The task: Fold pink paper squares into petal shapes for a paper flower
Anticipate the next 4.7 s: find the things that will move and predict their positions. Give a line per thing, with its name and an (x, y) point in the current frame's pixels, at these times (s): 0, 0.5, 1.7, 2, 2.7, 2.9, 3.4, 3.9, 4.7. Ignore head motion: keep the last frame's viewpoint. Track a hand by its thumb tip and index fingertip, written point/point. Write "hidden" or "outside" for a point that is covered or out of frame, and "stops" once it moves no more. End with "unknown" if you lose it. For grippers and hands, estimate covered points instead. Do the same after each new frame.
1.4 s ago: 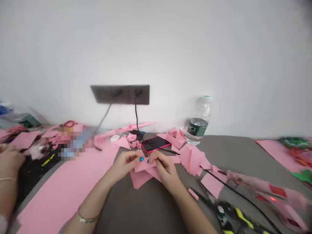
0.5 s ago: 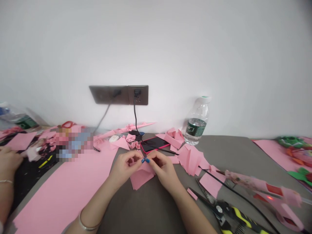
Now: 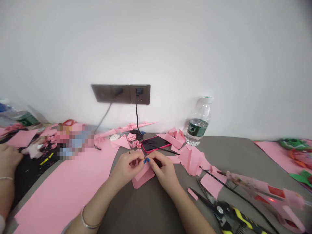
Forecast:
pink paper folded into a triangle: (141, 170) (121, 142) stops
pink paper strip: (151, 164) (159, 154) (158, 149) (157, 149) (156, 150) (148, 157) (150, 155) hidden hidden
stack of pink paper sheets: (140, 177) (140, 177) (142, 172) (141, 173) (141, 183) (141, 188) stops
pink paper sheet: hidden hidden hidden hidden hidden hidden (138, 179) (138, 179) (145, 152)
left hand: (142, 160)/(142, 165) (128, 148)/(128, 152) (137, 156)/(139, 154) (136, 163)/(133, 157) (138, 168)/(142, 154) (137, 166)/(142, 160) (137, 159)/(136, 155) (137, 155)/(136, 155) (143, 152)/(139, 156)
right hand: (148, 157)/(146, 163) (168, 147)/(164, 151) (158, 148)/(154, 148) (158, 149)/(154, 149) (158, 150)/(154, 149) (150, 155)/(146, 153) (148, 158)/(145, 158) (162, 147)/(155, 144) (154, 152)/(156, 152)

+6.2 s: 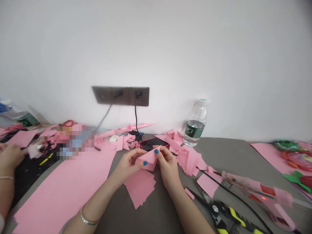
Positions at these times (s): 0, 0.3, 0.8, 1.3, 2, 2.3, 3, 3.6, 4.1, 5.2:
left hand: (146, 160)/(148, 155) (147, 161)/(148, 160) (142, 154)/(141, 154) (144, 156)/(144, 156) (140, 152)/(141, 151) (139, 151)/(143, 150) (137, 150)/(143, 150) (137, 151)/(142, 149) (138, 152)/(139, 152) (136, 150)/(137, 152)
right hand: (155, 149)/(153, 149) (150, 154)/(147, 147) (145, 157)/(147, 160) (150, 154)/(149, 157) (147, 157)/(151, 163) (149, 156)/(150, 161) (151, 155)/(149, 159) (151, 155)/(150, 160) (153, 155)/(151, 161) (153, 156)/(152, 165)

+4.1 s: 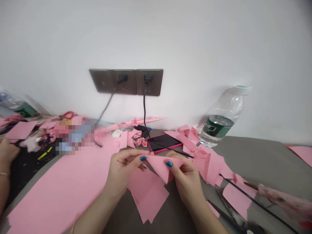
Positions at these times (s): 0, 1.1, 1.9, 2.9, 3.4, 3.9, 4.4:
pink paper sheet: (163, 166) (161, 167) (162, 167) (161, 167) (160, 168) (160, 171) (157, 171)
left hand: (147, 155)/(148, 154) (144, 152)/(145, 154) (147, 154)/(148, 153) (134, 144)/(139, 153) (143, 150)/(143, 157) (150, 155)/(151, 158) (148, 156)/(150, 158)
right hand: (166, 159)/(163, 166) (165, 160)/(164, 171) (166, 160)/(165, 170) (167, 160)/(168, 174) (165, 160)/(166, 174) (164, 161)/(167, 176) (162, 161)/(162, 167)

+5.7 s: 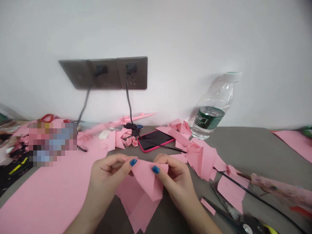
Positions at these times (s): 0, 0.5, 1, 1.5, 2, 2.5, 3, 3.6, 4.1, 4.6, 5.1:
pink paper sheet: (149, 177) (149, 177) (146, 175) (156, 175) (153, 173) (156, 167) (148, 161) (149, 163) (156, 169) (157, 172) (158, 178)
left hand: (133, 160)/(134, 163) (134, 161)/(135, 163) (151, 172)/(147, 187) (162, 183)/(162, 213) (160, 179)/(154, 209) (156, 178)/(148, 195) (132, 159)/(129, 174) (140, 162)/(134, 180) (140, 168)/(135, 185) (142, 171)/(135, 188) (145, 172)/(130, 188)
right hand: (152, 165)/(155, 176) (152, 165)/(154, 173) (152, 164)/(155, 176) (162, 156)/(165, 165) (159, 157)/(163, 168) (161, 153)/(165, 163) (157, 157)/(160, 164) (153, 160)/(158, 166) (150, 167)/(150, 165) (157, 156)/(149, 161) (168, 148)/(158, 148)

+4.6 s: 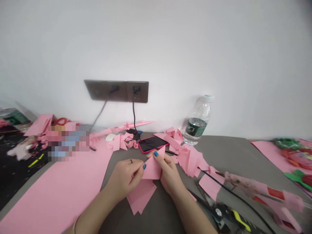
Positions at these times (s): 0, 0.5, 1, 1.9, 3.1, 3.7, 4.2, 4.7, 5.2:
pink paper sheet: (153, 166) (154, 170) (149, 159) (145, 158) (150, 171) (149, 172) (145, 179) (149, 163) (148, 161)
left hand: (142, 165)/(137, 177) (145, 166)/(133, 176) (139, 157)/(136, 173) (142, 159)/(142, 160) (142, 163)/(131, 182) (136, 158)/(130, 181) (132, 155)/(126, 175) (146, 164)/(140, 166) (141, 160)/(140, 162)
right hand: (154, 154)/(148, 158) (163, 148)/(155, 148) (153, 155)/(148, 156) (149, 155)/(148, 163) (149, 163)/(150, 169) (152, 161)/(155, 172) (147, 165)/(153, 176) (155, 156)/(157, 166) (152, 158)/(150, 156)

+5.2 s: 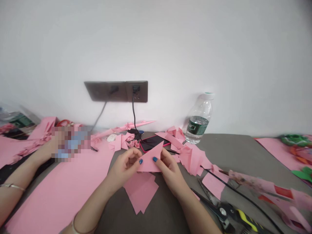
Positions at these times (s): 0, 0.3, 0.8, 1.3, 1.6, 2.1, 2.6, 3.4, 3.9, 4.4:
pink paper sheet: (150, 161) (150, 162) (147, 165) (150, 168) (150, 169) (149, 171) (149, 171) (149, 170) (121, 142) (121, 144)
left hand: (143, 160)/(142, 161) (140, 159)/(140, 159) (143, 161)/(143, 164) (144, 164)/(143, 166) (143, 162)/(144, 166) (142, 161)/(143, 166) (141, 163)/(137, 170) (135, 163)/(126, 170) (111, 144)/(104, 152) (138, 170)/(137, 166)
right hand: (153, 157)/(151, 156) (155, 158)/(153, 157) (152, 158)/(153, 159) (148, 160)/(148, 162) (148, 161)/(149, 165) (148, 160)/(146, 163) (149, 158)/(151, 167) (152, 155)/(158, 165) (152, 153)/(154, 164) (152, 151)/(152, 162)

